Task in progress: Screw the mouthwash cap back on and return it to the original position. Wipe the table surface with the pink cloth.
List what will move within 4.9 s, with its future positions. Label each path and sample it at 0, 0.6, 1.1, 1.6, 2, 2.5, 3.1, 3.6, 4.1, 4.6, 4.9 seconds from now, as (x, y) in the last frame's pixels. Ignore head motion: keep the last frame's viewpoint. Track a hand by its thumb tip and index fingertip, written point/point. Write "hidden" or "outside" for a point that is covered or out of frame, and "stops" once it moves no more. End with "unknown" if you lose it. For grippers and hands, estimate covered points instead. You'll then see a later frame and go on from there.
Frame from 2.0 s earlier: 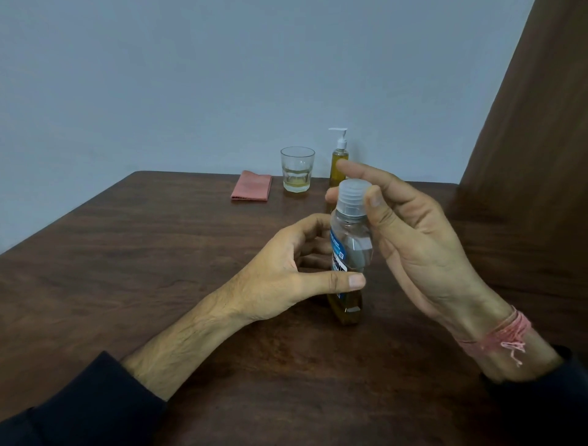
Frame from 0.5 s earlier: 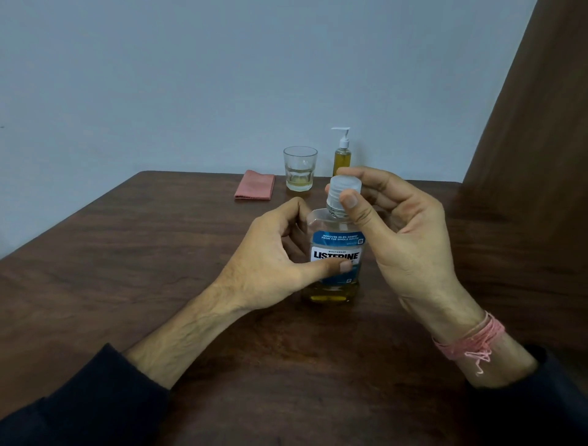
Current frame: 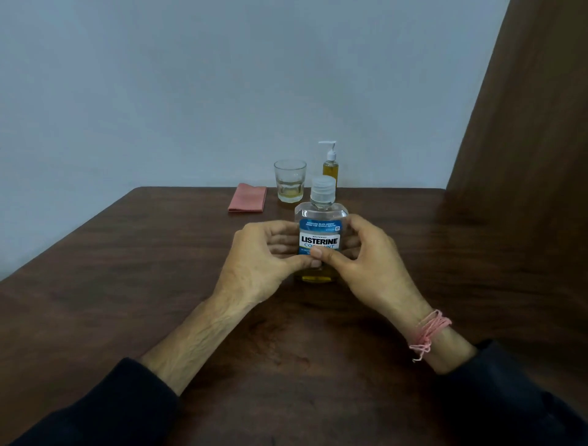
Listerine mouthwash bottle with cap: (321, 234) (372, 197) (381, 174) (381, 166) stops
folded pink cloth: (248, 198) (248, 198) (248, 198) (248, 198) (248, 198) (251, 192) (264, 205) (313, 275) (233, 333) (249, 356) (282, 366)
left hand: (320, 264)/(310, 226) (370, 222)/(356, 197) (376, 194)/(363, 180) (373, 185)/(364, 172) (375, 191)/(363, 177) (273, 208)/(265, 197) (257, 206)/(253, 209) (289, 270)/(288, 255) (251, 228)/(247, 226) (262, 249)/(259, 246) (265, 269)/(261, 262)
right hand: (315, 248)/(327, 217) (373, 222)/(376, 197) (381, 197)/(384, 179) (383, 189)/(385, 172) (380, 189)/(391, 178) (324, 208)/(333, 200) (286, 228)/(291, 203) (327, 275)/(301, 266) (259, 337)/(215, 330) (221, 406)/(230, 368) (260, 420)/(257, 366)

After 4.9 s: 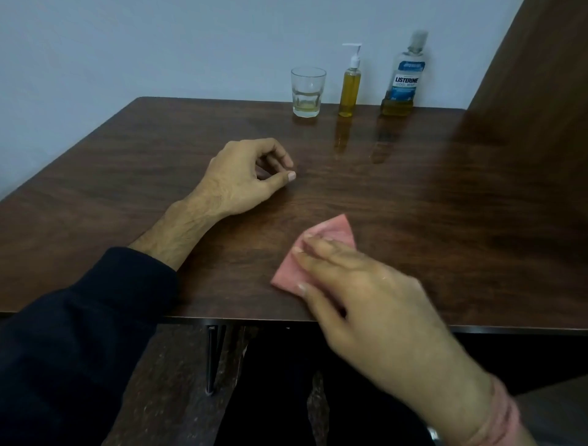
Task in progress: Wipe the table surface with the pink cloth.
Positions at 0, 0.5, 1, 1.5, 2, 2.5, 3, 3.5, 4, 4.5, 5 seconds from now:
folded pink cloth: (312, 253) (324, 236) (332, 218) (377, 205) (366, 171) (357, 205) (303, 145) (376, 144) (296, 141) (407, 132) (293, 135)
left hand: (291, 173)/(287, 166) (293, 173)/(288, 167) (294, 175)/(290, 169) (290, 173)/(288, 170) (289, 172)/(290, 166) (294, 173)/(295, 166) (288, 165)/(288, 154) (274, 167)/(285, 130) (267, 162)/(257, 108) (270, 163)/(268, 117) (269, 162)/(271, 131)
right hand: (303, 283)/(295, 247) (312, 272)/(300, 237) (310, 234)/(311, 193) (347, 223)/(356, 184) (354, 180)/(358, 155) (356, 219)/(345, 182) (284, 162)/(282, 140) (355, 148)/(361, 131) (290, 149)/(288, 132) (387, 138)/(390, 124) (292, 139)/(288, 123)

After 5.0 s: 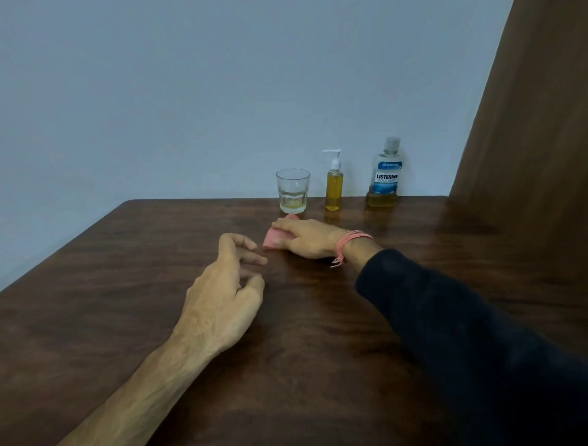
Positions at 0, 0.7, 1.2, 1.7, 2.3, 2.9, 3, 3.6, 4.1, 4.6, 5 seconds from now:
folded pink cloth: (280, 233) (290, 249) (309, 300) (250, 355) (248, 325) (252, 226) (245, 235) (272, 365) (408, 295) (396, 341) (460, 263)
left hand: (252, 277)/(253, 246) (217, 244)/(231, 235) (208, 233)/(234, 235) (178, 230)/(209, 226) (194, 226)/(210, 233) (201, 224)/(203, 232) (199, 224)/(202, 233) (254, 268)/(247, 272) (259, 284)/(250, 279) (297, 328)/(288, 281) (290, 329)/(286, 283)
right hand: (279, 241)/(274, 222) (280, 265)/(269, 244) (301, 316)/(284, 282) (236, 365)/(216, 329) (232, 334)/(218, 303) (233, 234)/(237, 220) (222, 247)/(223, 229) (265, 384)/(247, 330) (400, 303)/(392, 271) (385, 364)/(374, 306) (443, 266)/(460, 247)

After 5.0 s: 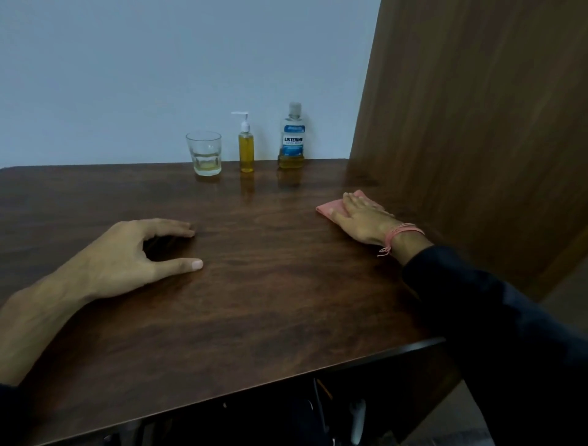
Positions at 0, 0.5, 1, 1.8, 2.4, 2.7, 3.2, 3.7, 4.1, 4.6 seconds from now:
folded pink cloth: (345, 207) (361, 231) (354, 217) (229, 205) (211, 214) (198, 240) (215, 345) (225, 330) (199, 244) (153, 207)
left hand: (194, 261)/(197, 231) (192, 253)/(194, 225) (195, 251)/(195, 231) (174, 214)/(180, 207) (160, 203)/(174, 212) (160, 203)/(173, 212) (197, 239)/(189, 249) (207, 290)/(201, 279) (193, 235)/(187, 219) (151, 202)/(143, 200)
right hand: (331, 209)/(347, 195) (349, 239)/(363, 223) (341, 219)/(354, 205) (207, 212)/(221, 193) (200, 219)/(205, 199) (191, 255)/(184, 228) (210, 350)/(186, 306) (221, 310)/(221, 282) (207, 227)/(208, 208) (159, 215)/(164, 207)

